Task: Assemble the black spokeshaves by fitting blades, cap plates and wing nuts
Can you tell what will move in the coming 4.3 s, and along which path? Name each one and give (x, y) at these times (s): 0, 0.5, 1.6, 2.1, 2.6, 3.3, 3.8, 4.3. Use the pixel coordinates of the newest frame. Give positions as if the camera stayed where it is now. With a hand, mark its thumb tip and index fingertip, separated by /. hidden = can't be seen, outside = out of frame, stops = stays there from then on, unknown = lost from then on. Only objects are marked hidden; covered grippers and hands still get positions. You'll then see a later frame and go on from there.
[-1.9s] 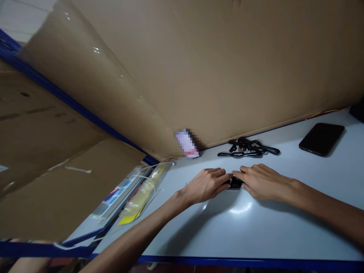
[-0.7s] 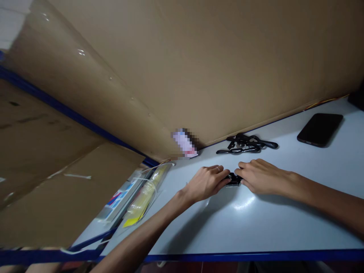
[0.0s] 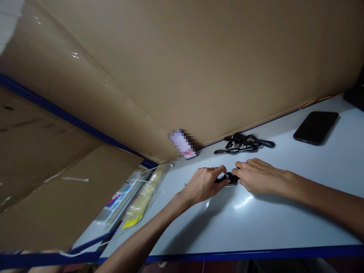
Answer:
left hand: (227, 179)/(224, 175) (224, 173)/(224, 175) (224, 179)/(227, 178) (222, 180)/(223, 177) (225, 178)/(226, 172) (224, 178)/(227, 175) (222, 179)/(229, 180) (221, 180)/(229, 180)

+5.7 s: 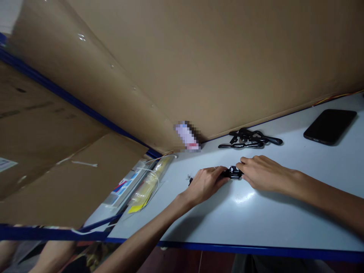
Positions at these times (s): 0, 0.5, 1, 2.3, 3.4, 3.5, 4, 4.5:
black spokeshave: (234, 173) (234, 173) (236, 173) (237, 171) (237, 168) stops
silver wing nut: (231, 170) (231, 169) hidden hidden (236, 164) stops
left hand: (226, 179)/(226, 172) (228, 175)/(225, 170) (231, 171)/(229, 170) (230, 170)/(232, 170) (215, 172)/(218, 175) (216, 175)/(218, 180) (217, 186)/(218, 196) (217, 187)/(220, 195)
right hand: (250, 172)/(243, 174) (250, 172)/(243, 173) (251, 171)/(244, 173) (245, 172)/(241, 173) (248, 170)/(246, 168) (248, 168)/(248, 167) (247, 169)/(252, 170) (252, 170)/(253, 170)

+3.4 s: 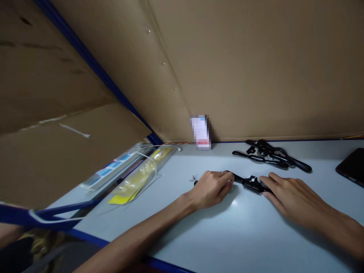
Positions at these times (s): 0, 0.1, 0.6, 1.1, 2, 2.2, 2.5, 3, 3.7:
black spokeshave: (253, 184) (252, 182) (254, 183) (254, 183) (260, 182) (261, 182) (268, 184) (274, 180) (305, 152)
silver wing nut: (253, 180) (252, 178) (253, 179) (255, 179) (261, 178) (261, 177) (268, 179) (274, 177) (306, 149)
left hand: (230, 183)/(231, 187) (230, 187)/(229, 192) (231, 202)/(230, 213) (232, 202)/(231, 212) (232, 203)/(230, 212) (233, 203)/(229, 213) stops
right hand: (267, 191)/(263, 187) (268, 189)/(265, 187) (268, 190)/(272, 193) (272, 192)/(274, 192) (277, 190)/(278, 190) (278, 190)/(279, 191) (284, 189)/(287, 192) (286, 189)/(289, 193) (318, 161)/(320, 161)

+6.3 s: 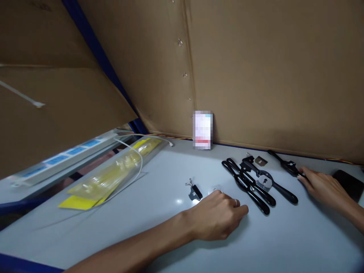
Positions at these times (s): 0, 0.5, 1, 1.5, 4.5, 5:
left hand: (232, 216)/(232, 220) (232, 216)/(231, 222) (232, 215)/(231, 223) (234, 196)/(225, 205) unknown
right hand: (299, 177)/(299, 178) (299, 173)/(300, 175) (304, 169)/(301, 171) (278, 185)/(278, 187) unknown

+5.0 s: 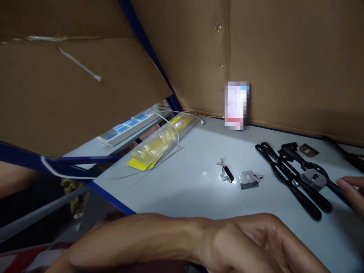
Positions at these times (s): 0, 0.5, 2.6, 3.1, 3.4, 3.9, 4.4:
black spokeshave: (314, 171) (314, 171) (314, 171) (314, 171) (314, 171) (314, 171) (327, 170)

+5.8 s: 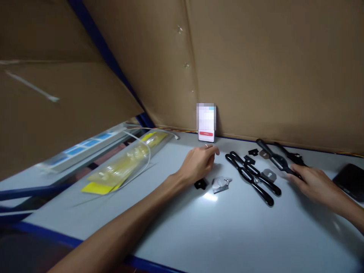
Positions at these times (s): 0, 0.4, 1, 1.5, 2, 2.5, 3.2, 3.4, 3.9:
black spokeshave: (279, 162) (253, 179) (260, 184) (272, 190) (257, 182) (256, 182) (256, 185) (251, 194) (251, 195)
black spokeshave: (246, 176) (246, 176) (248, 171) (247, 170) (249, 164) stops
black spokeshave: (253, 170) (252, 166) (252, 162) (253, 161) (255, 158) stops
slotted steel blade: (220, 185) (220, 185) (220, 185) (220, 185) (220, 185) (221, 187) (239, 178) (250, 185) (252, 188)
silver wing nut: (227, 181) (227, 181) (227, 181) (227, 181) (227, 181) (227, 181) (239, 187) (235, 202) (235, 202)
left hand: (209, 156)/(218, 156) (209, 155)/(218, 156) (212, 159)/(220, 161) (214, 162)/(221, 166) (213, 171)/(220, 172) (218, 196)/(216, 183) (236, 175)/(236, 180) (245, 178)/(247, 185) (246, 181)/(254, 185)
right hand: (287, 175)/(289, 180) (254, 197)/(254, 205) (270, 198)/(276, 206) (287, 198)/(284, 200) (269, 194)/(271, 197) (268, 193)/(269, 196) (272, 194)/(270, 196) (271, 198)/(266, 200) (277, 199)/(272, 206)

